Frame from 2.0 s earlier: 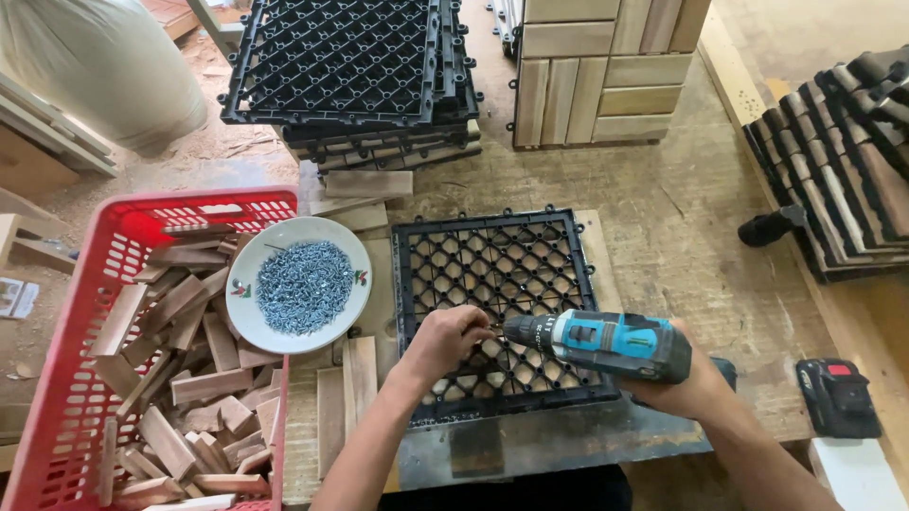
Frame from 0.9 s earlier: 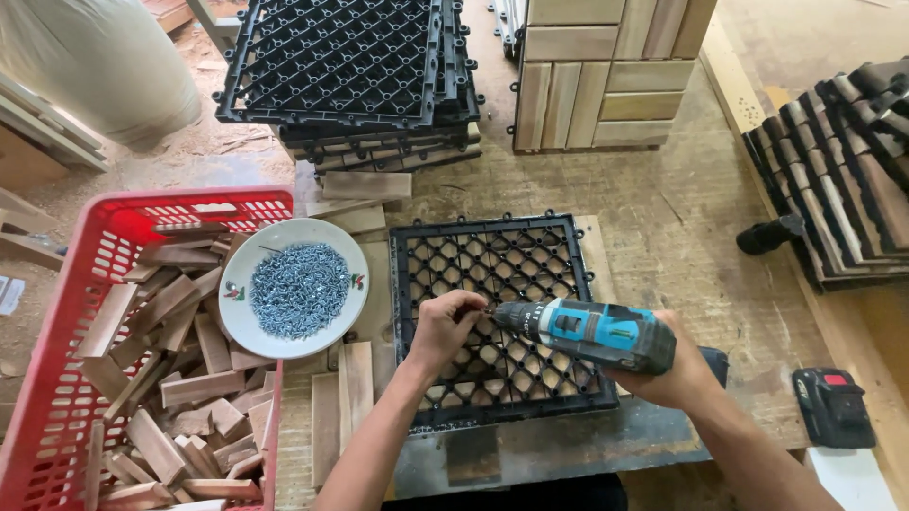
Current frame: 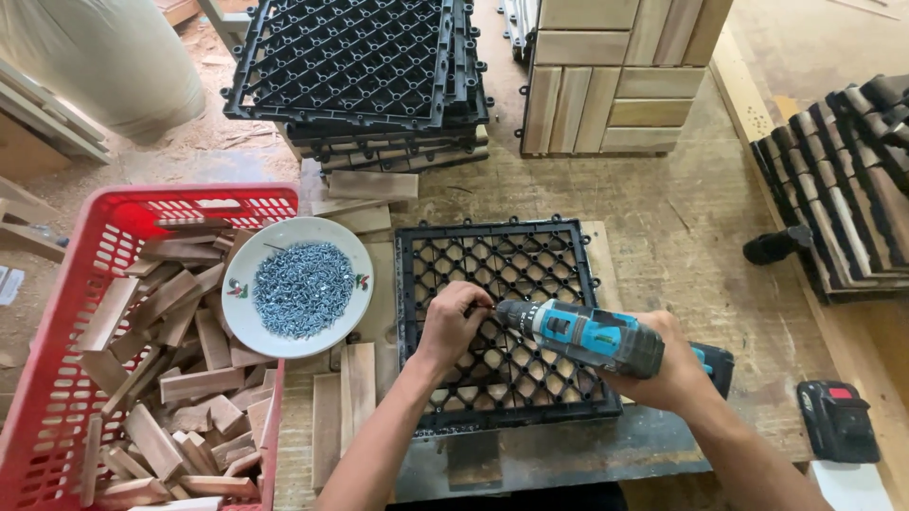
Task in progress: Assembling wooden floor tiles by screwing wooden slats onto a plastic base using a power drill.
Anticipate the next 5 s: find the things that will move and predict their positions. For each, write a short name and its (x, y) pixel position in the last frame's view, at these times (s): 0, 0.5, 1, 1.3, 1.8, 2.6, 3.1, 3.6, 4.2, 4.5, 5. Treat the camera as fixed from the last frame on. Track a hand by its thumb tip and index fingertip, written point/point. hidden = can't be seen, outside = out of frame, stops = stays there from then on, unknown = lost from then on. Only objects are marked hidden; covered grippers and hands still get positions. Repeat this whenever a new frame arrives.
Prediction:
blue and black cordless drill: (591, 336) (571, 275) (556, 251) (542, 244) (540, 243) (528, 246) (549, 248) (598, 377) (623, 396) (620, 425) (594, 438)
small metal screw: hidden hidden hidden hidden hidden hidden hidden hidden (289, 314) (394, 336) (449, 355)
left hand: (487, 309)/(489, 306) (491, 293)/(484, 289) (489, 302)/(485, 277) (484, 273)/(493, 257) (475, 261)/(494, 242) (499, 290)/(497, 253) (456, 282)/(441, 244) (295, 304)/(296, 305) (303, 299)/(300, 304) (393, 341)/(395, 329) (420, 336)/(435, 338)
right hand: (597, 358)/(606, 355) (566, 307)/(583, 290) (557, 288)/(573, 268) (551, 276)/(558, 256) (556, 268)/(560, 254) (549, 269)/(550, 253) (566, 281)/(564, 253) (619, 408)/(588, 361) (622, 425)/(619, 398) (608, 454)/(605, 433) (569, 452)/(569, 401)

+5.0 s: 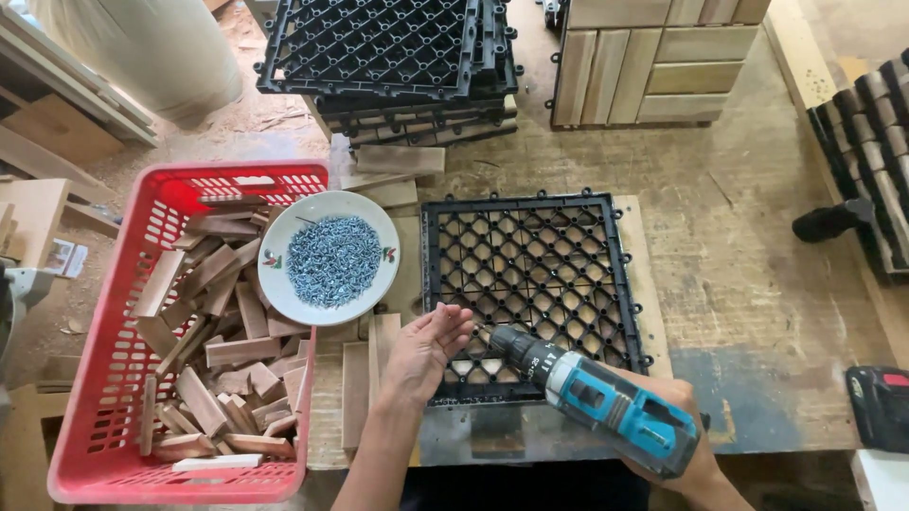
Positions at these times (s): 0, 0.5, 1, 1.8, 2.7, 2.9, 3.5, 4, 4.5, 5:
blue and black cordless drill: (614, 406) (593, 409) (586, 361) (531, 229) (510, 234) (511, 235) (586, 294) (596, 364) (593, 374) (607, 387)
small metal screw: hidden hidden hidden hidden hidden hidden hidden hidden (341, 278) (402, 286)
left hand: (442, 303)/(457, 306) (456, 305)/(465, 313) (457, 304)/(484, 324) (487, 271)/(483, 215) (479, 277)/(472, 221) (480, 280)/(471, 224) (330, 266)/(327, 268) (324, 255)/(317, 259) (348, 272)/(349, 266) (398, 294)/(404, 282)
right hand: (588, 418)/(589, 369) (570, 422)/(576, 364) (575, 378)/(563, 331) (534, 265)/(551, 243) (520, 263)/(534, 239) (520, 269)/(533, 234) (584, 329)/(594, 303) (593, 400)/(589, 378) (582, 404)/(578, 367) (582, 391)/(599, 359)

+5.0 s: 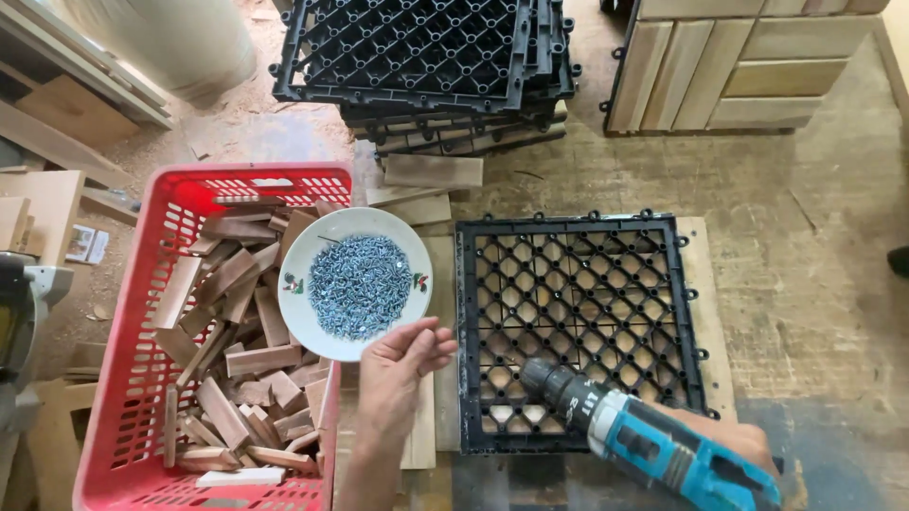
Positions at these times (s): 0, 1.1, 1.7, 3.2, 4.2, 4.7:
blue and black cordless drill: (665, 447) (641, 409) (567, 295) (561, 312) (688, 449) (683, 461)
small metal screw: (436, 328) (478, 330) hidden hidden hidden hidden
left hand: (432, 337)/(439, 323) (468, 324)/(457, 301) (507, 333)/(512, 269) (473, 315)/(463, 273) (350, 286)/(338, 278) (337, 292)/(334, 278)
right hand: (636, 449)/(654, 411) (622, 421)/(613, 365) (574, 334)/(592, 317) (587, 346)/(580, 316) (692, 481)/(686, 465) (684, 491)/(668, 426)

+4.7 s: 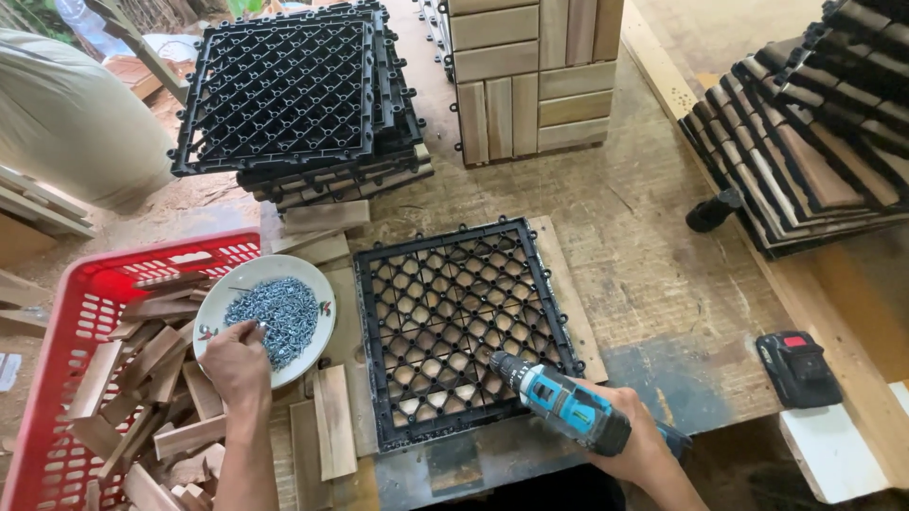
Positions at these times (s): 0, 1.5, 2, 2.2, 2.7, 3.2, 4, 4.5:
blue and black cordless drill: (568, 406) hidden hidden hidden (587, 439) (595, 434) (586, 368) (532, 206)
small metal screw: (260, 328) (453, 376) (452, 371) (445, 356) (454, 325) (465, 347) (469, 319) hidden
left hand: (259, 333)/(254, 321) (445, 375)/(442, 375) (442, 370)/(438, 366) (438, 354)/(437, 353) (448, 321)/(445, 315) (449, 331)/(453, 333) (465, 311)/(470, 312) (499, 236)/(492, 168)

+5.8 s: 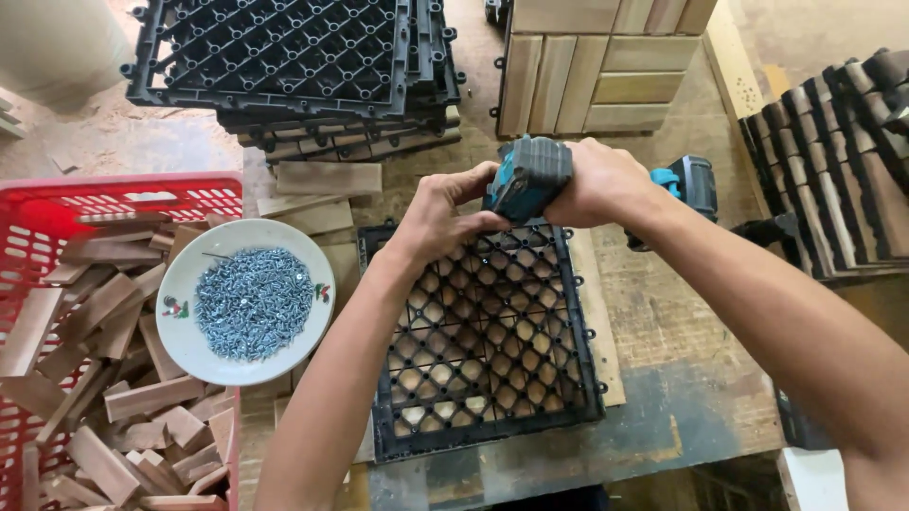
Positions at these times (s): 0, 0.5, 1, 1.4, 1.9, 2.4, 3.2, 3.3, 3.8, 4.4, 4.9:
blue and black cordless drill: (540, 179) (534, 184) (531, 184) (562, 211) (563, 431) (539, 458) outside outside outside outside outside
small metal screw: hidden hidden hidden hidden hidden (244, 316) (456, 377) (456, 376) (451, 399) (441, 404) (441, 401)
left hand: (515, 224)/(519, 168) (521, 234)/(506, 184) (512, 236)/(503, 180) (375, 245)/(371, 211) (248, 311)/(260, 303) (253, 312)/(245, 316) (448, 375)/(454, 390) (450, 370)/(455, 391) (447, 379)/(453, 393) (436, 379)/(443, 398) (435, 380)/(445, 397)
right hand: (552, 208)/(557, 186) (560, 209)/(555, 185) (555, 208)/(551, 186) (576, 244)/(580, 217) (562, 432)/(560, 382) (552, 436)/(546, 399) outside/(558, 467) outside/(557, 469) outside/(549, 470) outside/(539, 466) (552, 487)/(540, 457)

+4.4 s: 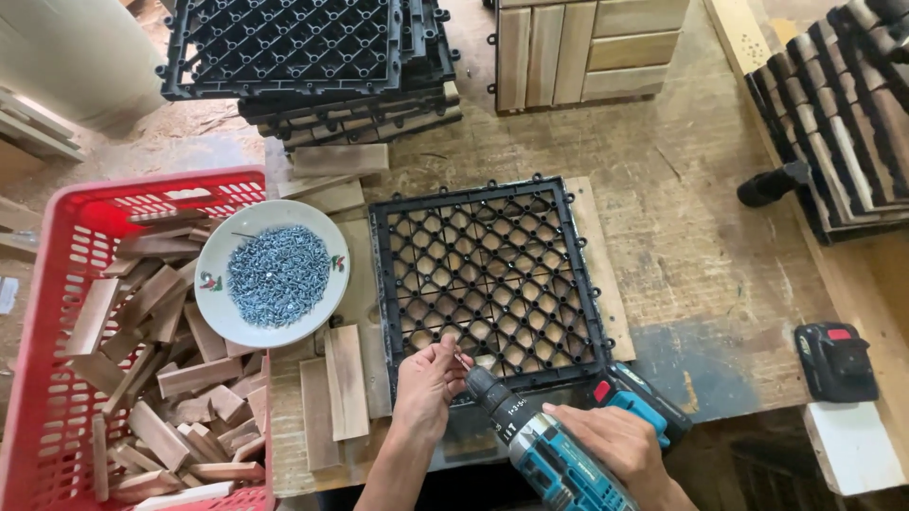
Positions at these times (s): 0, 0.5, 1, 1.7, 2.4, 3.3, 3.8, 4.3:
blue and black cordless drill: (562, 457) (560, 445) (571, 444) (594, 432) (603, 405) (529, 250) (496, 245) (496, 254)
small metal screw: (457, 355) (458, 352) (463, 348) (473, 343) (468, 331) hidden hidden hidden
left hand: (452, 332)/(460, 351) (451, 332)/(461, 350) (459, 330)/(472, 346) (465, 328)/(480, 345) (460, 321)/(479, 333) (486, 304)/(479, 232) (471, 299)/(466, 234) (470, 307)/(462, 249)
right hand: (557, 444)/(550, 402) (564, 424)/(551, 395) (573, 424)/(557, 394) (579, 436)/(572, 387) (577, 421)/(570, 379) (537, 283)/(540, 261) (517, 273)/(529, 260) (525, 275)/(527, 261)

